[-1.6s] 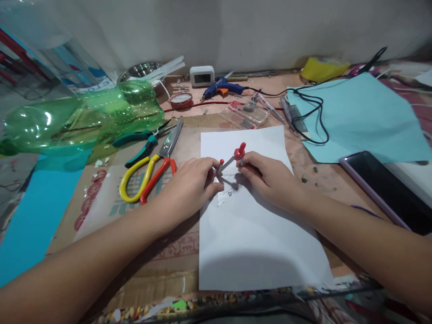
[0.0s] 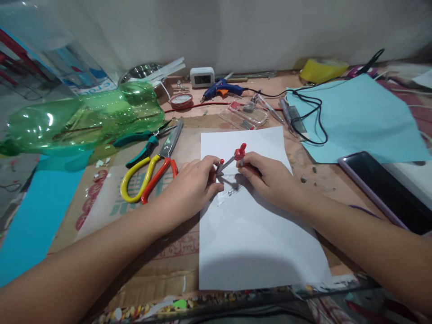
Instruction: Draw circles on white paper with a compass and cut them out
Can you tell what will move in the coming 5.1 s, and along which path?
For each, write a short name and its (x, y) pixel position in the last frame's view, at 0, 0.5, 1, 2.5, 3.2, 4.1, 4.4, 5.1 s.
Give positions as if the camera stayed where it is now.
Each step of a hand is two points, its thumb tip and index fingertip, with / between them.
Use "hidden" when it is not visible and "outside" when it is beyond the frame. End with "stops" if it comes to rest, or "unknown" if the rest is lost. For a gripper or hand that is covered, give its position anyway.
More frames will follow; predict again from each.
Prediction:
red and grey drawing compass: (234, 159) (234, 159) (233, 160) (235, 157) (234, 156) (241, 155) stops
right hand: (240, 169)/(238, 172) (240, 169)/(237, 172) (240, 169)/(237, 173) (241, 168)/(240, 170) (241, 167)/(242, 171) stops

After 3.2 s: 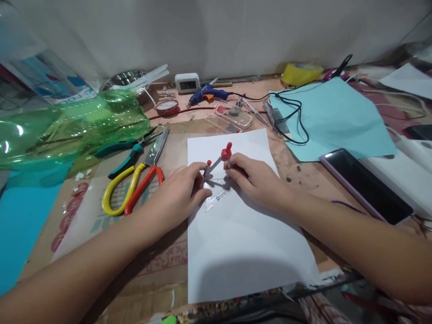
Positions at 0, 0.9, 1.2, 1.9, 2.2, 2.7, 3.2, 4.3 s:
left hand: (208, 191)/(204, 184) (207, 188)/(208, 177) (208, 189)/(208, 176) (208, 189)/(208, 175) (208, 189)/(207, 176) (207, 190)/(206, 180) (207, 190)/(204, 185) (207, 189)/(205, 185)

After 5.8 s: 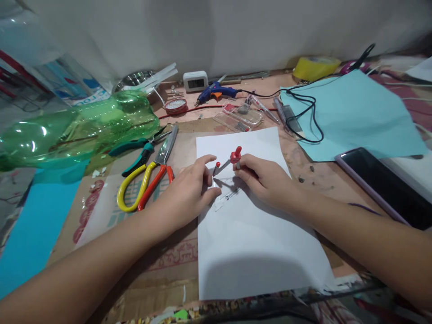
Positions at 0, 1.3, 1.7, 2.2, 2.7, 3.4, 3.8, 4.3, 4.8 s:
red and grey drawing compass: (230, 161) (267, 125) (243, 137) (270, 130) (258, 123) (260, 129) stops
clear plastic set square: (224, 195) (175, 170) (174, 186) (172, 231) stops
left hand: (217, 188)/(216, 163) (168, 160)/(170, 158) (205, 127)/(210, 130) (254, 148)/(251, 122) (267, 143)/(242, 129) (269, 150)/(244, 137) (265, 149)/(245, 135) (266, 152)/(244, 140) (269, 152)/(245, 138)
right hand: (237, 172)/(236, 176) (260, 144)/(260, 149) (244, 156)/(245, 162) (272, 153)/(270, 165) (245, 197)/(254, 146) (246, 195)/(252, 150) (246, 194)/(254, 147) (246, 194)/(252, 151) (244, 195)/(252, 152)

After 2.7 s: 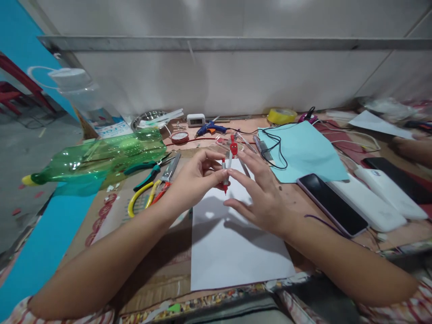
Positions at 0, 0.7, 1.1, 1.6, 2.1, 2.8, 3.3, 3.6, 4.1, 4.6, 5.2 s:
red and grey drawing compass: (231, 159) (232, 162) (232, 162) (232, 163) (232, 163) (233, 163) (241, 165) (253, 157) (260, 154) (236, 168) (235, 170)
clear plastic set square: (181, 216) (181, 216) (181, 216) (181, 216) (181, 216) (181, 216) (183, 194) (183, 187) (228, 199) (223, 201) (221, 197)
left hand: (234, 170)/(223, 161) (236, 174)/(225, 166) (235, 173)/(225, 164) (235, 175)/(225, 168) (236, 175)/(225, 166) (232, 174)/(225, 164) (206, 176)/(211, 159) (182, 184)/(179, 183) (225, 185)/(224, 191) (218, 212)/(221, 210) (214, 213)/(222, 204)
right hand: (225, 203)/(227, 172) (226, 201)/(227, 173) (226, 201)/(227, 172) (226, 201)/(227, 174) (225, 201)/(227, 174) (230, 201)/(232, 171) (242, 170)/(245, 174) (251, 161)/(252, 163) (260, 156)/(260, 158) (236, 170)/(236, 173) (235, 173)/(233, 177)

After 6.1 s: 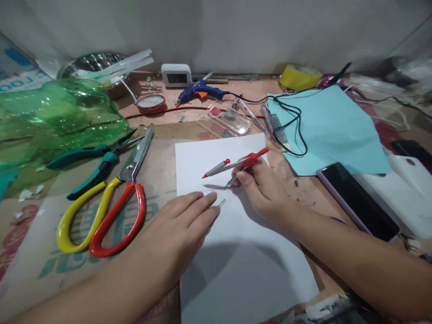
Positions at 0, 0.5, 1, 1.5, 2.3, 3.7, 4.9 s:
red and grey drawing compass: (238, 165) (237, 165) (238, 164) (236, 170) (236, 172) (230, 173) (215, 171)
left hand: (202, 226)/(219, 212) (205, 225)/(219, 212) (204, 225)/(219, 212) (205, 223)/(220, 210) (204, 225)/(219, 211) (211, 186)/(214, 175) (203, 189)/(203, 186)
right hand: (237, 172)/(235, 177) (237, 173)/(235, 177) (237, 172)/(236, 176) (236, 177)/(236, 181) (237, 178)/(236, 183) (233, 179)/(236, 184) (222, 179)/(221, 183)

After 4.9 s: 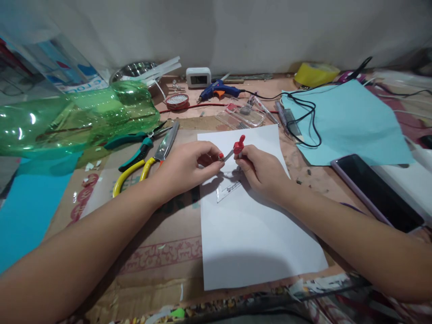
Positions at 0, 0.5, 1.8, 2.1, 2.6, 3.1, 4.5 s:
left hand: (223, 165)/(222, 164) (224, 166)/(222, 164) (207, 181)/(208, 184) (202, 141)/(201, 138) (210, 155)/(209, 150) (220, 165)/(222, 156) (221, 180)/(217, 162)

